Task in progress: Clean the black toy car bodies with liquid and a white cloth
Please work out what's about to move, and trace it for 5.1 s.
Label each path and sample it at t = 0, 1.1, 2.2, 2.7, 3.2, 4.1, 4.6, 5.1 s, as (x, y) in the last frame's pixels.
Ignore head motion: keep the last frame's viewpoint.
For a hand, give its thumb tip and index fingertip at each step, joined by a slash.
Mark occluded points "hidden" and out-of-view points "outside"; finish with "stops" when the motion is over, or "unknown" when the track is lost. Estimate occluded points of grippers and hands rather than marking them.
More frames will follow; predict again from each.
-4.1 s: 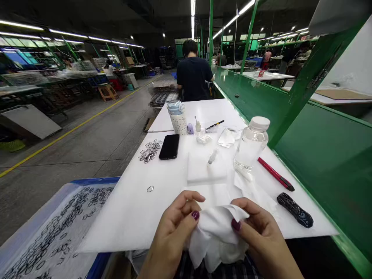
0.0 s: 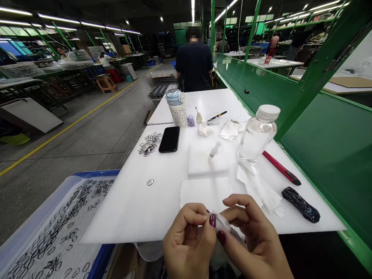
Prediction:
white cloth: (224, 232) (220, 234) (216, 240) (216, 242) (216, 243) (228, 250) (253, 245) (266, 233)
left hand: (218, 216)/(208, 231) (211, 222)/(204, 234) (205, 224)/(201, 239) (208, 228)/(203, 242) (205, 225)/(202, 238) (218, 235)/(217, 243) (236, 260)/(232, 268) (224, 241)/(219, 249)
right hand: (221, 222)/(222, 205) (218, 232)/(222, 224) (216, 231)/(220, 233) (219, 236)/(226, 239) (220, 227)/(227, 220) (228, 220)/(223, 228) (270, 219)/(261, 221) (300, 203)/(288, 201)

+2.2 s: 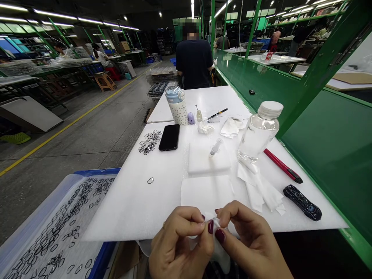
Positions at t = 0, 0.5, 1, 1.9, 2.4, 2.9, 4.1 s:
white cloth: (217, 239) (217, 241) (217, 242) (229, 249) (255, 244) (268, 232) (250, 226)
left hand: (206, 223)/(202, 238) (209, 227)/(204, 241) (206, 223)/(203, 237) (219, 233)/(218, 242) (238, 259)/(233, 266) (225, 240)/(220, 247) (209, 223)/(202, 224)
right hand: (217, 230)/(221, 232) (221, 235)/(227, 237) (221, 225)/(228, 218) (230, 219)/(224, 227) (273, 218)/(263, 220) (303, 202)/(290, 199) (293, 200)/(283, 196)

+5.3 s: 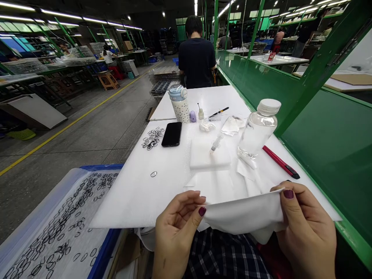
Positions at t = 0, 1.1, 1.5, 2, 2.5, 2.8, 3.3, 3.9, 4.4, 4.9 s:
white cloth: (245, 214) (262, 221) (251, 214) (253, 212) (252, 210) (251, 206) (249, 204) (245, 207) (230, 230) (222, 217)
left hand: (204, 204)/(197, 195) (219, 210)/(215, 212) (211, 206)/(207, 209) (216, 209)/(211, 217) (221, 212)/(214, 220) (218, 208)/(213, 214) (218, 211)/(213, 216) (211, 207)/(202, 212) (193, 217)/(189, 214) (191, 210)/(188, 207)
right hand: (283, 191)/(276, 191) (298, 192)/(289, 193) (284, 187)/(278, 189) (281, 184)/(276, 186) (284, 182)/(278, 183) (283, 176)/(278, 178) (279, 174)/(274, 174) (280, 176)/(274, 175) (252, 206)/(246, 211) (246, 197)/(248, 202)

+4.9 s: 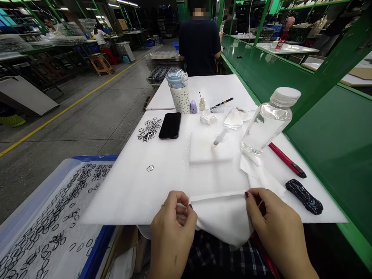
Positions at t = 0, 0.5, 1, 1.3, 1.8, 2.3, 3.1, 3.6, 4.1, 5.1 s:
white cloth: (222, 216) (221, 215) (221, 216) (223, 216) (222, 215) (229, 208) (210, 183) (210, 155) (212, 206) (213, 207)
left hand: (189, 208)/(187, 205) (187, 206)/(185, 200) (189, 202)/(193, 192) (191, 199)/(200, 202) (192, 194)/(196, 201) (191, 181)/(193, 179) (184, 164)/(193, 166) (176, 144)/(187, 146) (179, 236)/(195, 238) (186, 231)/(193, 232)
right hand: (248, 196)/(249, 200) (246, 196)/(250, 196) (249, 195)/(247, 190) (247, 195)/(243, 191) (246, 191)/(249, 196) (262, 176)/(265, 182) (250, 160)/(249, 161) (248, 160)/(246, 160) (251, 231)/(245, 237) (220, 189)/(218, 191)

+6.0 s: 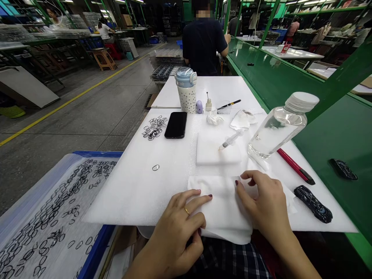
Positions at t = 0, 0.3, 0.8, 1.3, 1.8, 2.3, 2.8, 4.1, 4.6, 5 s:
white cloth: (223, 208) (221, 213) (218, 216) (212, 208) (218, 216) (219, 214) (218, 213) (213, 216) (214, 202) (219, 203)
left hand: (194, 234)/(202, 236) (197, 230)/(204, 231) (197, 231)/(204, 231) (199, 232)/(205, 232) (201, 232)/(205, 226) (199, 233)/(204, 232) (197, 234)/(204, 234) (194, 230)/(203, 232) (196, 227)/(205, 229) (195, 226)/(203, 231)
right hand: (240, 183)/(243, 181) (209, 178)/(205, 177) (206, 181)/(202, 179) (215, 205)/(210, 207) (216, 196)/(208, 193) (214, 185)/(210, 190) (213, 184)/(215, 191) (209, 198)/(195, 185) (221, 235)/(216, 214) (251, 236)/(244, 235)

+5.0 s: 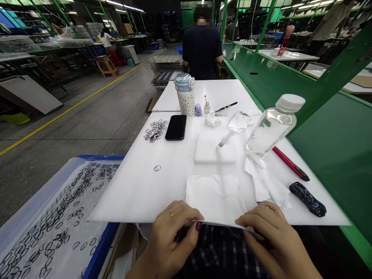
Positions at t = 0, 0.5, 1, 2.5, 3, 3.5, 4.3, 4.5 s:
white cloth: (217, 200) (221, 239) (212, 189) (223, 205) (211, 208) (191, 189) (183, 138) (185, 137)
black toy car body: hidden hidden hidden hidden hidden (276, 213) (229, 198) (232, 198)
left hand: (195, 221)/(202, 226) (180, 207)/(182, 205) (191, 164)/(193, 164) (225, 193)/(226, 184) (235, 188)/(235, 190) (203, 156)/(198, 150) (192, 113)/(189, 114) (190, 106)/(190, 100)
right hand: (248, 231)/(241, 229) (279, 210)/(268, 206) (235, 168)/(226, 164) unknown

